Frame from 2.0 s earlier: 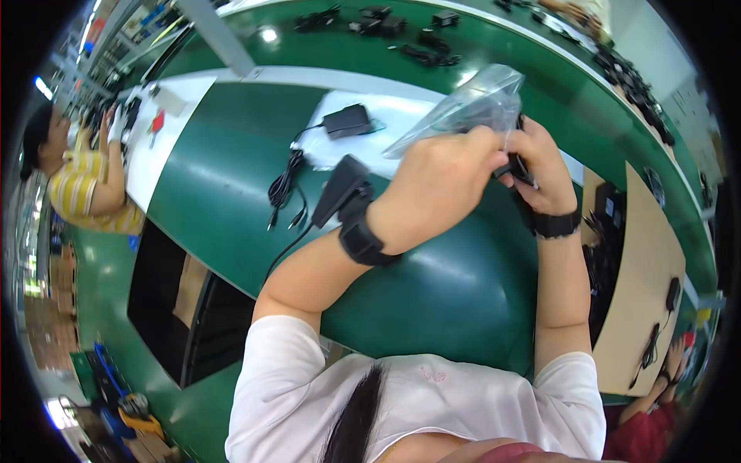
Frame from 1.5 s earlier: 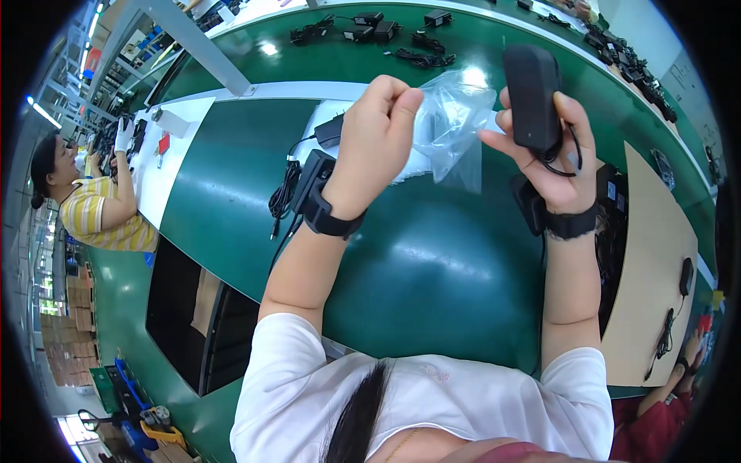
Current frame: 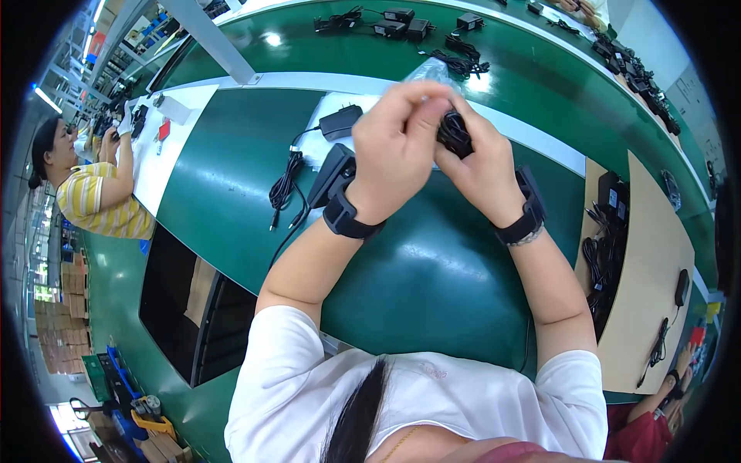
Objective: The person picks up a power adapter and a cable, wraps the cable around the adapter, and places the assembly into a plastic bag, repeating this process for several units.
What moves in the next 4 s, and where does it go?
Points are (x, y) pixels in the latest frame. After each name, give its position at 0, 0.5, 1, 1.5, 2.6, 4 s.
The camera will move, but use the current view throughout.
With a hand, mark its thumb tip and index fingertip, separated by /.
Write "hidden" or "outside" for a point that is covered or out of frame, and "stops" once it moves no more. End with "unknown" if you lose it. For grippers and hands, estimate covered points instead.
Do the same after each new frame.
black power adapter with cable: (453, 131) (459, 90) (449, 84) (459, 73) (429, 79) (390, 99)
clear plastic bag: (433, 76) (455, 81) (442, 66) (445, 59) (442, 84) (404, 99)
left hand: (448, 103)/(450, 91) (486, 154)/(495, 149) (469, 142)/(480, 132) (475, 149)/(481, 150) (424, 77)/(433, 73) (403, 117)/(398, 80)
right hand: (444, 135)/(457, 85) (469, 105)/(465, 94) (465, 94)/(460, 79) (462, 79)/(459, 58) (432, 92)/(446, 65) (421, 99)/(413, 90)

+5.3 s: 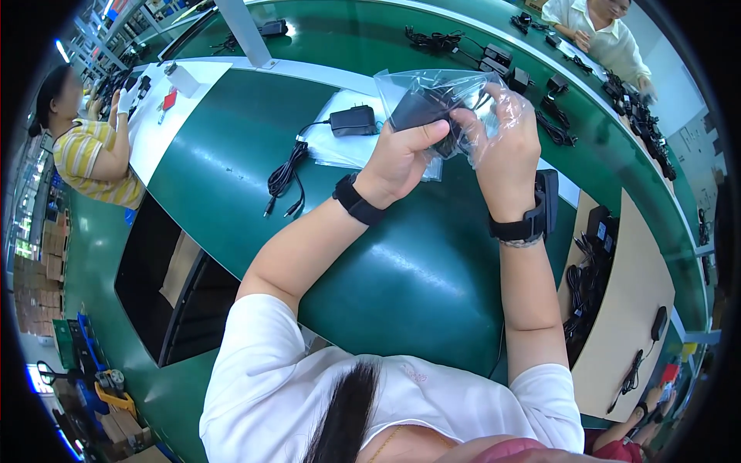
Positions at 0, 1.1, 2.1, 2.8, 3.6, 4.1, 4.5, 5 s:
black power adapter with cable: (431, 113) (436, 117) (420, 115) (411, 114) (410, 103) (407, 103) (420, 113) (410, 108)
clear plastic bag: (446, 110) (458, 114) (446, 113) (433, 114) (432, 96) (427, 87) (429, 107) (433, 100)
left hand: (448, 123)/(453, 94) (454, 137)/(459, 99) (439, 124)/(448, 93) (437, 122)/(439, 95) (417, 102)/(421, 82) (419, 101)/(420, 81) (438, 119)/(442, 95) (415, 101)/(432, 93)
right hand: (463, 112)/(489, 89) (475, 104)/(484, 100) (452, 115)/(462, 88) (450, 114)/(454, 83) (511, 97)/(497, 97) (488, 89)/(453, 78) (465, 104)/(454, 99) (478, 91)/(461, 93)

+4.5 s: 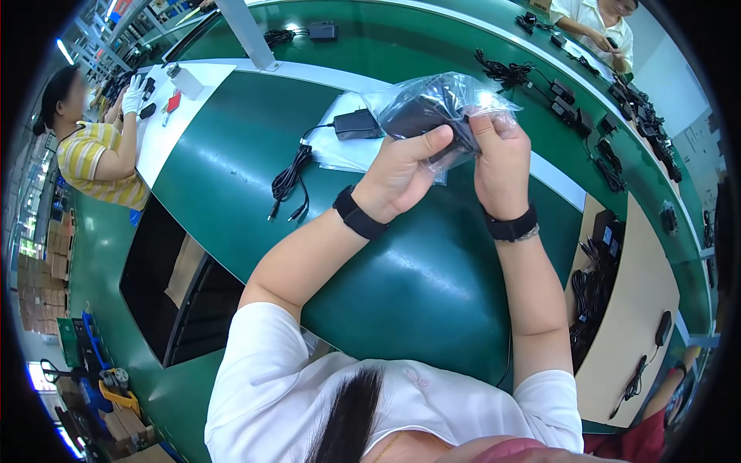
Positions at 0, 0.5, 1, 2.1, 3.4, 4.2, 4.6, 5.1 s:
black power adapter with cable: (428, 119) (418, 113) (446, 127) (442, 143) (430, 126) (496, 89) (512, 96) (512, 96)
clear plastic bag: (438, 113) (441, 105) (457, 122) (451, 103) (432, 113) (496, 85) (512, 96) (512, 96)
black power adapter with cable: (562, 91) (562, 91) (562, 91) (562, 91) (562, 91) (562, 91) (588, 114) (547, 37)
left hand: (446, 126)/(451, 101) (422, 107)/(440, 99) (458, 140)/(462, 113) (427, 98)/(427, 99) (412, 97)/(415, 85) (132, 151)/(161, 212) (158, 148)/(181, 226) (362, 69)/(404, 102)
right hand: (474, 111)/(463, 104) (487, 97)/(470, 99) (485, 98)/(486, 105) (470, 104)/(443, 112) (451, 117)/(442, 112) (474, 92)/(482, 88) (559, 99)/(565, 98) (621, 19)/(613, 18)

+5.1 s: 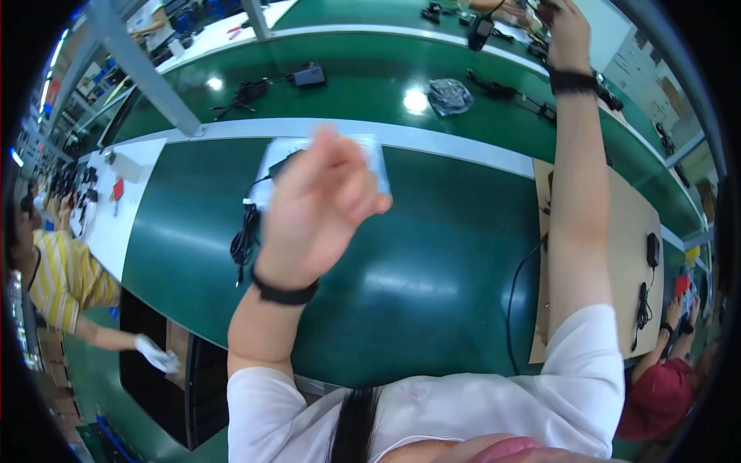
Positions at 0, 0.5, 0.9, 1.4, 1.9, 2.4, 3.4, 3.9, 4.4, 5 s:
black power adapter with cable: (482, 31) (350, 121) (445, 155) (418, 133) (362, 122) (303, 122) (358, 124) (361, 130) (337, 178) (402, 155)
left hand: (302, 126)/(355, 154) (326, 78)/(331, 75) (450, 150)/(440, 116) (399, 122)/(407, 96) (402, 121)/(351, 66) (357, 95)/(285, 68) (397, 121)/(355, 69) (409, 124)/(364, 83) (383, 126)/(302, 94) (402, 113)/(366, 81)
right hand: outside (525, 110)/(534, 109) (496, 86)/(478, 93) (526, 137)/(493, 121) (479, 98)/(465, 88) (476, 100)/(479, 136) (425, 124)/(428, 98) (414, 150)/(411, 120) (410, 122)/(374, 148) (390, 160)/(401, 113)

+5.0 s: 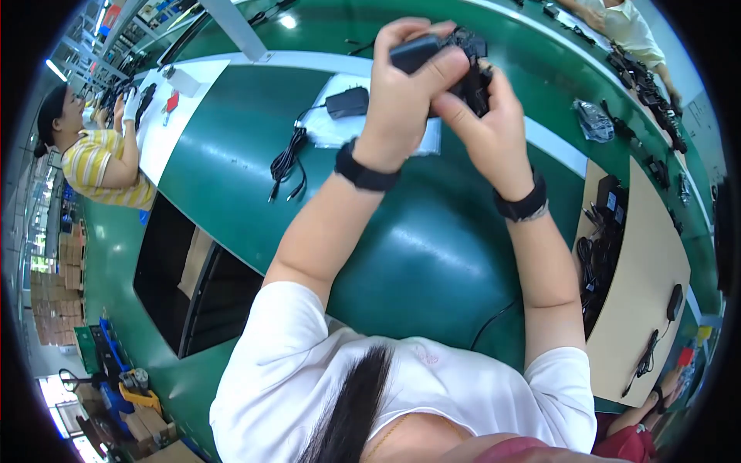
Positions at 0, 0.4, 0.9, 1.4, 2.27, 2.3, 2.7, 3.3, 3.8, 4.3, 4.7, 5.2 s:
black power adapter with cable: (440, 67) (595, 55) (598, 62) (570, 43) (442, 72) (439, 76) (480, 67) (452, 121) (458, 121) (493, 43) (444, 57) (437, 75)
clear plastic bag: hidden (398, 112) (403, 113) (385, 106) (409, 126) (416, 131) (432, 115) (415, 81) (416, 72) (475, 27) (418, 34) (432, 70)
left hand: (454, 58)/(424, 26) (427, 131)/(407, 118) (412, 111)/(393, 117) (363, 99)/(363, 106) (434, 134)/(396, 132) (441, 141)/(402, 137) (423, 111)/(395, 117) (454, 84)/(448, 88) (462, 99)/(459, 98) (513, 90)/(511, 85) (532, 114)/(531, 104) (405, 40)/(427, 47)
right hand: (437, 101)/(455, 63) (603, 65)/(591, 53) (598, 53)/(598, 39) (565, 58)/(568, 51) (465, 72)/(451, 77) (453, 76)/(440, 81) (479, 71)/(476, 72) (444, 132)/(450, 99) (450, 124)/(450, 97) (488, 65)/(487, 55) (474, 72)/(462, 44) (448, 92)/(445, 55)

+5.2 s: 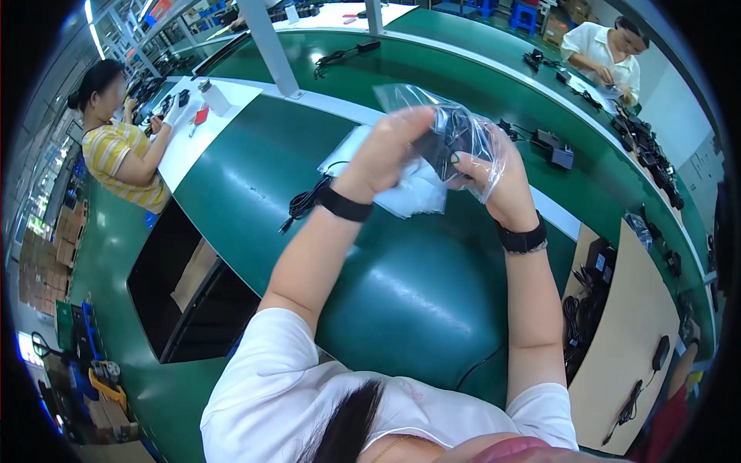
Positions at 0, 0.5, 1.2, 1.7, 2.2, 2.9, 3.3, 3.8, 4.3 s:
black power adapter with cable: (449, 141) (436, 144) (403, 125) (414, 131) (423, 137) (414, 138) (434, 149) (447, 163) (450, 147)
clear plastic bag: (446, 137) (447, 145) (412, 119) (448, 120) (452, 115) (448, 112) (469, 126) (465, 134) (458, 132)
left hand: (426, 108)/(444, 114) (459, 147)/(462, 134) (415, 125)/(417, 112) (421, 126)/(429, 115) (432, 134)/(435, 114) (423, 131)/(436, 120) (458, 159)/(452, 128) (447, 140)/(438, 140) (451, 135)/(450, 137)
right hand: (457, 159)/(459, 123) (464, 146)/(464, 127) (452, 157)/(451, 130) (523, 130)/(525, 125) (489, 134)/(471, 122) (517, 129)/(497, 119) (485, 130)/(460, 123) (463, 144)/(460, 146) (479, 134)/(463, 135)

